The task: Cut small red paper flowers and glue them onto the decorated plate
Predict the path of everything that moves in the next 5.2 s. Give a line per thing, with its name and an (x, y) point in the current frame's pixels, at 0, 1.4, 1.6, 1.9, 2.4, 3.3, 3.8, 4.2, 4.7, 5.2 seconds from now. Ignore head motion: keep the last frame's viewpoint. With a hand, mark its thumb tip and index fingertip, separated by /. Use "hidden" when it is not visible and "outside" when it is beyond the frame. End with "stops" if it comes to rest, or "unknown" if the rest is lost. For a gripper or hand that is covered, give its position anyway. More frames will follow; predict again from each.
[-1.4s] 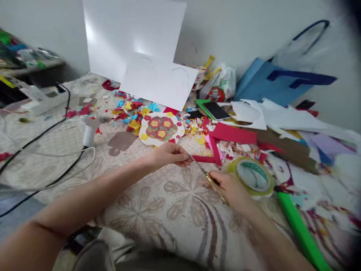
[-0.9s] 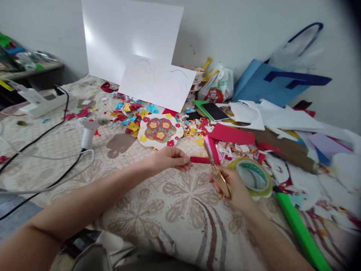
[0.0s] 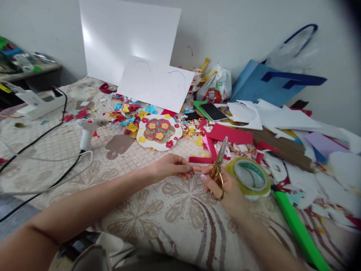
gold-handled scissors: (218, 166) (205, 177) (206, 177) (205, 177) stops
small red paper flower: (193, 170) (186, 154) (186, 154) (186, 154) (186, 155) (186, 158) (184, 155) (185, 153) (184, 155) (187, 156)
left hand: (194, 169)/(193, 172) (186, 154)/(185, 155) (186, 154)/(185, 155) (186, 154)/(185, 155) (187, 153)/(185, 157) (186, 156)/(184, 159) (184, 152)/(183, 155) (185, 151)/(185, 155) (184, 152)/(184, 153) (187, 155)/(184, 154)
right hand: (201, 175)/(204, 176) (203, 183)/(211, 194) (202, 184)/(210, 194) (201, 184)/(212, 194) (201, 186)/(211, 194) (199, 187)/(212, 195) (196, 185)/(210, 193) (199, 185)/(208, 193) (198, 185)/(211, 192) (200, 182)/(208, 188)

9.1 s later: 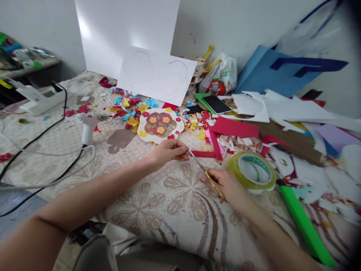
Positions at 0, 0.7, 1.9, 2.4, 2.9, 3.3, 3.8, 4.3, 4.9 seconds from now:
gold-handled scissors: (206, 172) (205, 173) (206, 175) (206, 174) (206, 174) (205, 175) (208, 164) (200, 154) (200, 154)
small red paper flower: (187, 151) (187, 151) (187, 151) (187, 152) (187, 151) (187, 151) (187, 150) (194, 159) (195, 154)
left hand: (189, 148)/(186, 151) (189, 148)/(186, 150) (191, 147)/(186, 150) (191, 147)/(187, 150) (191, 148)/(187, 150) (191, 147)/(186, 150) (191, 146)/(186, 149) (198, 156)/(194, 158) (194, 155)/(194, 155)
right hand: (199, 176)/(212, 187) (199, 176)/(213, 188) (204, 176)/(211, 190) (203, 178)/(211, 190) (202, 178)/(211, 190) (198, 178)/(211, 190) (208, 173)/(213, 172) (208, 166)/(203, 166) (197, 155)/(197, 159)

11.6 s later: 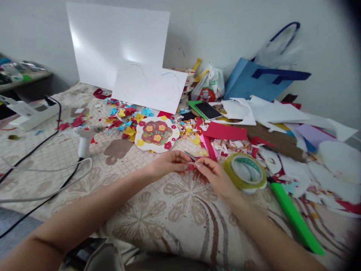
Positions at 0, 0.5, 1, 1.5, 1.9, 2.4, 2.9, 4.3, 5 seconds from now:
small red paper flower: (191, 166) (189, 162) (167, 145) stops
red paper strip: hidden hidden (194, 159) (194, 159) (194, 159) (194, 159) (194, 147) (199, 161) (198, 164)
left hand: (191, 169)/(191, 162) (189, 164)/(188, 157) (165, 144)/(168, 144) (169, 143)/(173, 143) (186, 161)/(190, 161) (186, 160)/(188, 159) (184, 148)/(181, 146) (192, 167)/(192, 164) (194, 166)/(193, 167)
right hand: (195, 164)/(194, 168) (194, 167)/(195, 167) (196, 164)/(197, 167) (205, 169)/(203, 166) (208, 170)/(204, 163) (207, 168)/(205, 160) (203, 168)/(199, 167) (207, 158)/(210, 165) (200, 164)/(198, 162)

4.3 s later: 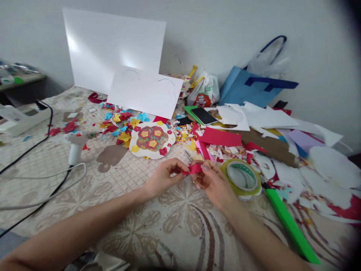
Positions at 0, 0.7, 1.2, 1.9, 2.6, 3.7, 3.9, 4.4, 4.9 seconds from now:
red paper strip: (194, 169) (193, 172) (191, 175) (188, 181) stops
left hand: (187, 175)/(187, 172) (189, 175)/(188, 175) (189, 176)/(191, 175) (190, 176)/(190, 178) stops
right hand: (202, 166)/(206, 172) (196, 171)/(194, 169) (194, 172)/(193, 173) (191, 173)/(193, 177) (190, 176)/(194, 179) stops

